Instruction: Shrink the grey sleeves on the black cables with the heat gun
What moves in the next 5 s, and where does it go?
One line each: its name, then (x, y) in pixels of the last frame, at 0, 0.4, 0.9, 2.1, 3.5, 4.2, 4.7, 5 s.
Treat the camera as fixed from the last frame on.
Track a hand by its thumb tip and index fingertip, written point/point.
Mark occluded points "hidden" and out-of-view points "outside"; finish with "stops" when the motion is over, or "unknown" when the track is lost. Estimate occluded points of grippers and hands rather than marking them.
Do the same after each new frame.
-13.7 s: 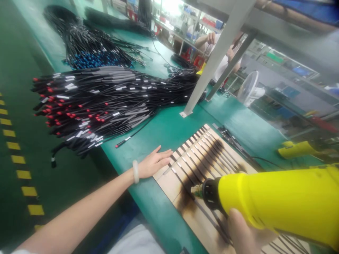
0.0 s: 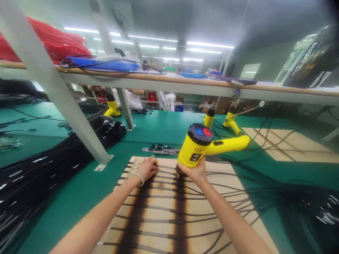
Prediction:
left hand: (157, 171)/(158, 172) (157, 170)/(158, 169) (146, 179)/(147, 177) (155, 181)/(156, 179) (158, 184)/(159, 180) stops
right hand: (179, 164)/(191, 153) (176, 166)/(188, 154) (180, 166)/(192, 155) (181, 167)/(190, 156) (179, 172)/(192, 159) stops

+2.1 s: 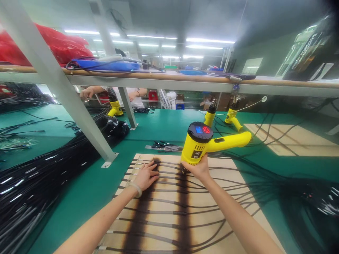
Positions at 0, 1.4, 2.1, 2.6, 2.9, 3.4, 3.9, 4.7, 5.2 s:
yellow heat gun: (199, 144) (197, 146) (198, 146) (198, 147) (198, 147) (198, 148) (191, 152) (198, 154) (199, 153)
right hand: (182, 162)/(191, 151) (180, 166)/(193, 153) (182, 166)/(194, 153) (181, 167)/(193, 153) (181, 167)/(192, 154) (181, 167)/(191, 154) (175, 175)/(185, 159) (180, 175)/(191, 159) (181, 175)/(192, 159)

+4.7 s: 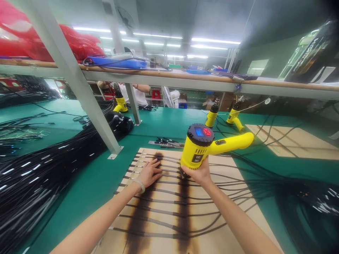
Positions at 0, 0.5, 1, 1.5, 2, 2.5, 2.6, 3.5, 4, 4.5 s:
yellow heat gun: (199, 147) (200, 147) (199, 148) (200, 148) (197, 149) (202, 152) (202, 152) (204, 152) stops
right hand: (182, 166)/(193, 152) (183, 166)/(193, 153) (183, 167)/(192, 153) (184, 168)/(193, 153) (180, 171)/(190, 156) (184, 173)/(193, 157) (184, 173)/(194, 158) (187, 172)/(199, 157) stops

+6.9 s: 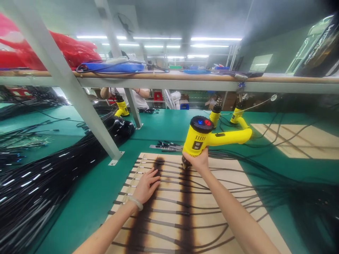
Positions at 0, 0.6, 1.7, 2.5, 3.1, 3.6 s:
yellow heat gun: hidden hidden (201, 172) (210, 173) (212, 174) (213, 175)
left hand: (159, 181)/(161, 178) (160, 185)/(162, 181) (152, 230)/(155, 216) outside outside outside

